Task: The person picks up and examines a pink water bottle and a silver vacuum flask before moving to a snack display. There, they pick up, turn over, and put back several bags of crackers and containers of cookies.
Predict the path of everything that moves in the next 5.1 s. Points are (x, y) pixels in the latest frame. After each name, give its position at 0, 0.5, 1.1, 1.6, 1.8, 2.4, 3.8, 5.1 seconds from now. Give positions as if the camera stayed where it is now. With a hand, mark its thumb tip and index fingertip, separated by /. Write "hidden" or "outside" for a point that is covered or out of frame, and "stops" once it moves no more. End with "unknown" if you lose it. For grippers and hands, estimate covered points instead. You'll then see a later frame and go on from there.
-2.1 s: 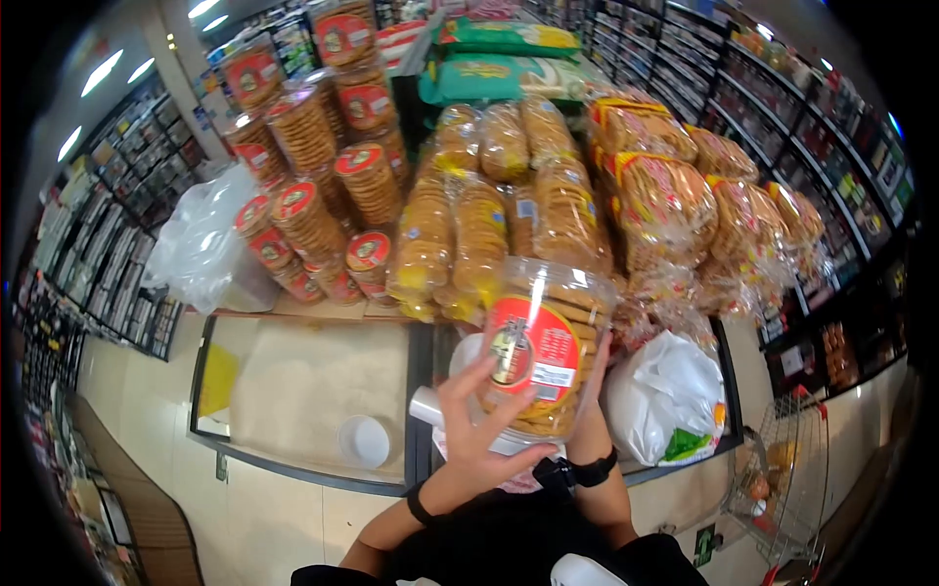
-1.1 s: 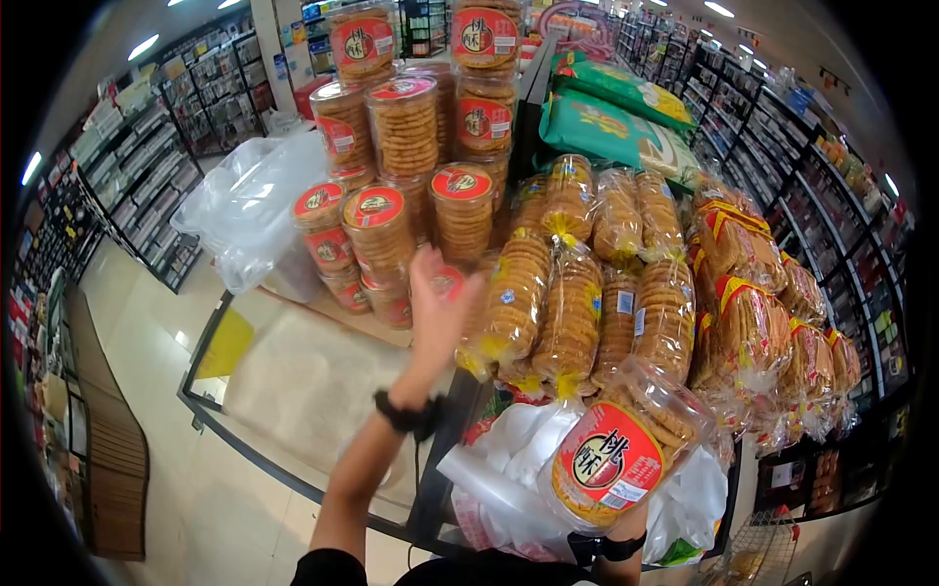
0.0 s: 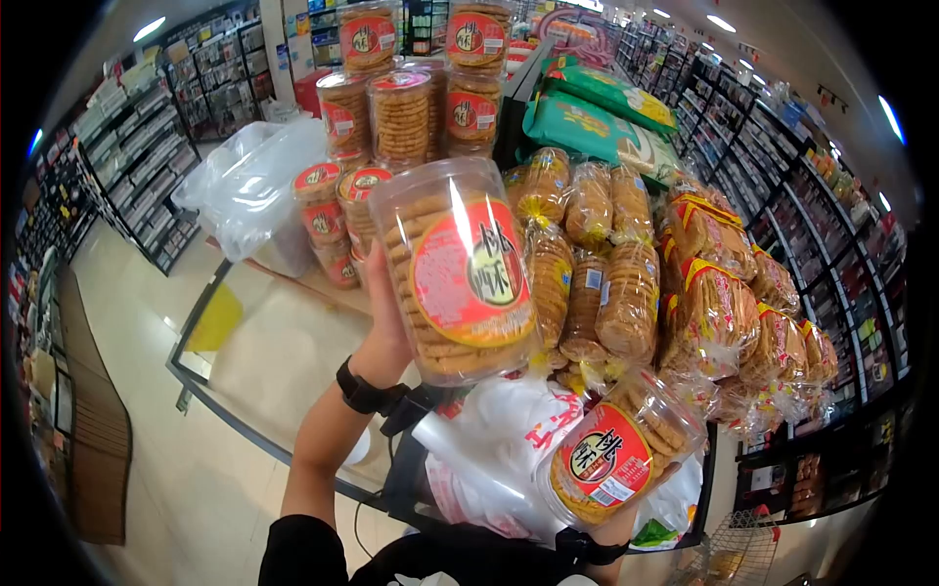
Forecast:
clear cookie jar with red label: (455, 271) (422, 345) (416, 369) (423, 172) (436, 178) (453, 191) (451, 201) (451, 201)
left hand: (370, 234)/(441, 219) (366, 317)/(442, 283) (380, 336)/(431, 286) (424, 180)/(380, 157) (449, 178)/(400, 155) (466, 187)/(416, 176) (480, 141)/(427, 116) (380, 211)/(366, 187)

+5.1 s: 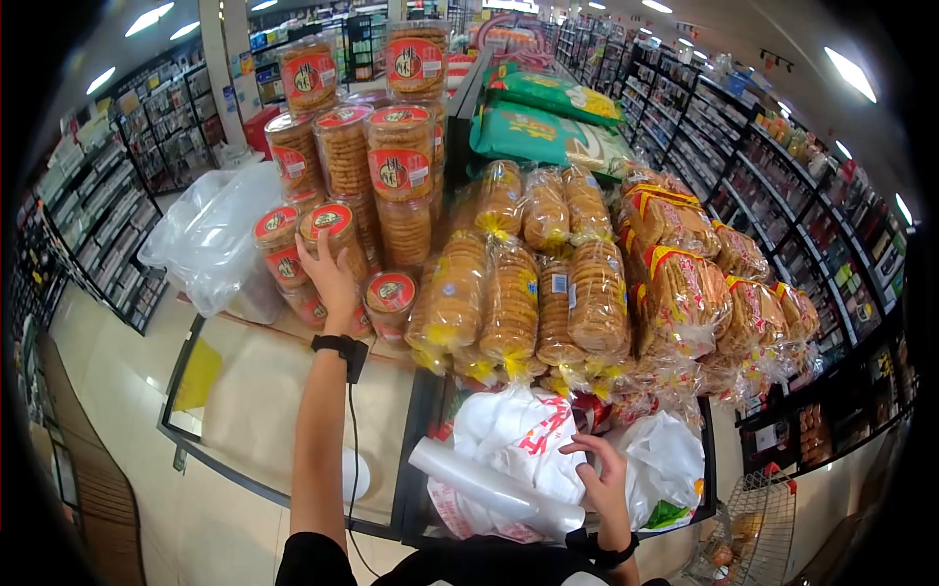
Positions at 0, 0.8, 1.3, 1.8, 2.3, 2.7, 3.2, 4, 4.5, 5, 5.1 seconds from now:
clear cookie jar with red label: (333, 242) (349, 244) (382, 257) (376, 258) (345, 239) (333, 245) (331, 249) (333, 247) stops
left hand: (342, 249)/(324, 228) (362, 252)/(327, 234) (397, 274)/(360, 252) (389, 269)/(350, 252) (355, 250)/(320, 241) (345, 247)/(311, 236) (342, 256)/(311, 243) (341, 257)/(311, 240) (328, 255)/(312, 239) (323, 248)/(312, 238) (322, 248)/(311, 237)
right hand: (573, 466)/(575, 438) (559, 473)/(564, 450) (548, 469)/(552, 447) (557, 482)/(561, 460) (567, 472)/(573, 453) (561, 464)/(567, 447) (542, 464)/(546, 448) (530, 450)/(531, 422) (496, 430)/(491, 395) (407, 354)/(409, 329) (417, 342)/(417, 311)

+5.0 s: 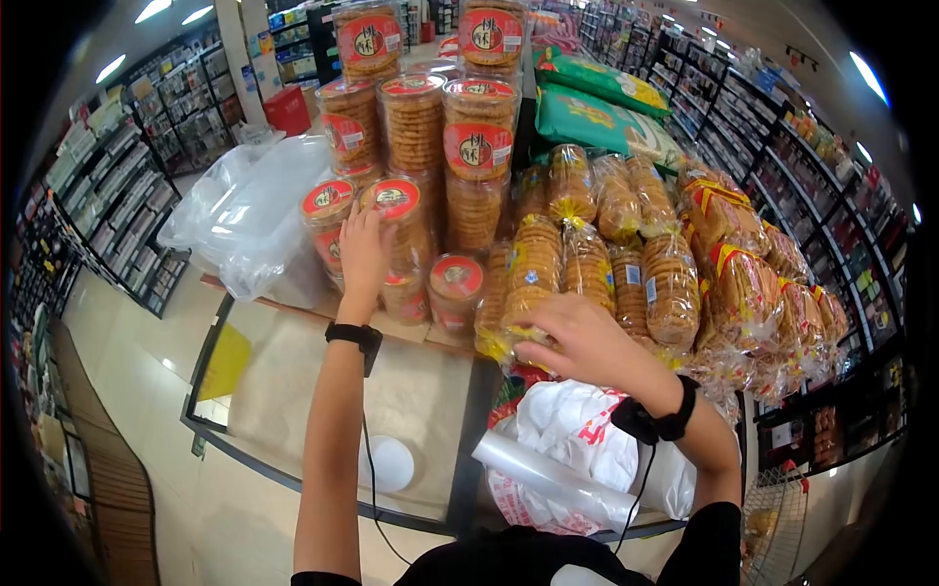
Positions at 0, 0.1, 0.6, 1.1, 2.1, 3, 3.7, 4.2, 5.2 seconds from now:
clear cookie jar with red label: (491, 35) (491, 35) (491, 35) (491, 35) (491, 35) (489, 31) (489, 20) (467, 203) (459, 245)
left hand: (391, 228)/(379, 216) (391, 227)/(378, 215) (393, 225)/(378, 212) (394, 224)/(375, 197) (391, 228)/(370, 197) (391, 227)/(373, 213) stops
right hand: (522, 351)/(522, 323) (517, 336)/(516, 302) (499, 339)/(511, 286) (500, 335)/(509, 285) (553, 376)/(558, 293) (497, 16)/outside (477, 3)/outside (474, 211)/(514, 154) (478, 279)/(494, 222)

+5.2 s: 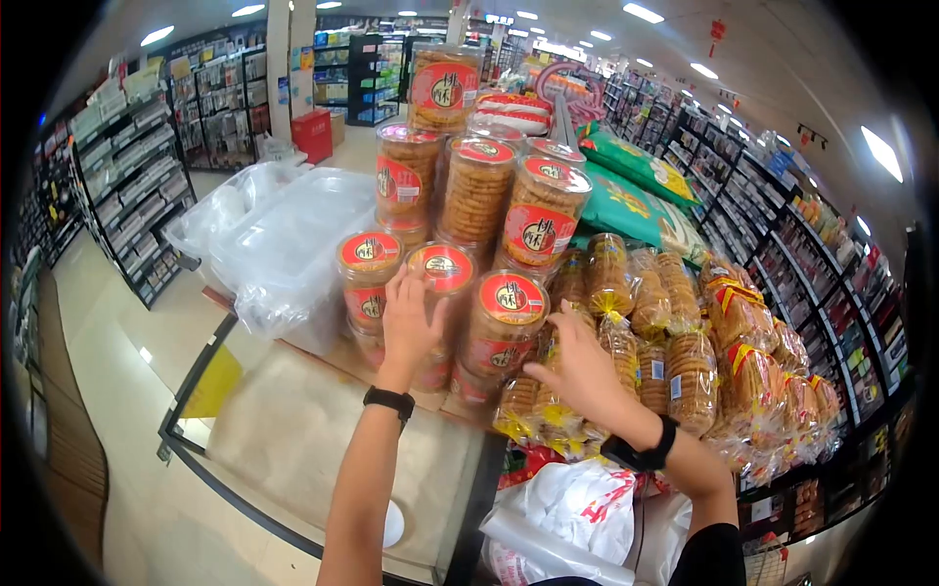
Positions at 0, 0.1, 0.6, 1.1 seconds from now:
left hand: (442, 299)/(428, 283) (443, 300)/(429, 283) (423, 315)/(429, 275) (558, 550)/(573, 521)
right hand: (535, 371)/(559, 317) (570, 421)/(593, 357) outside outside

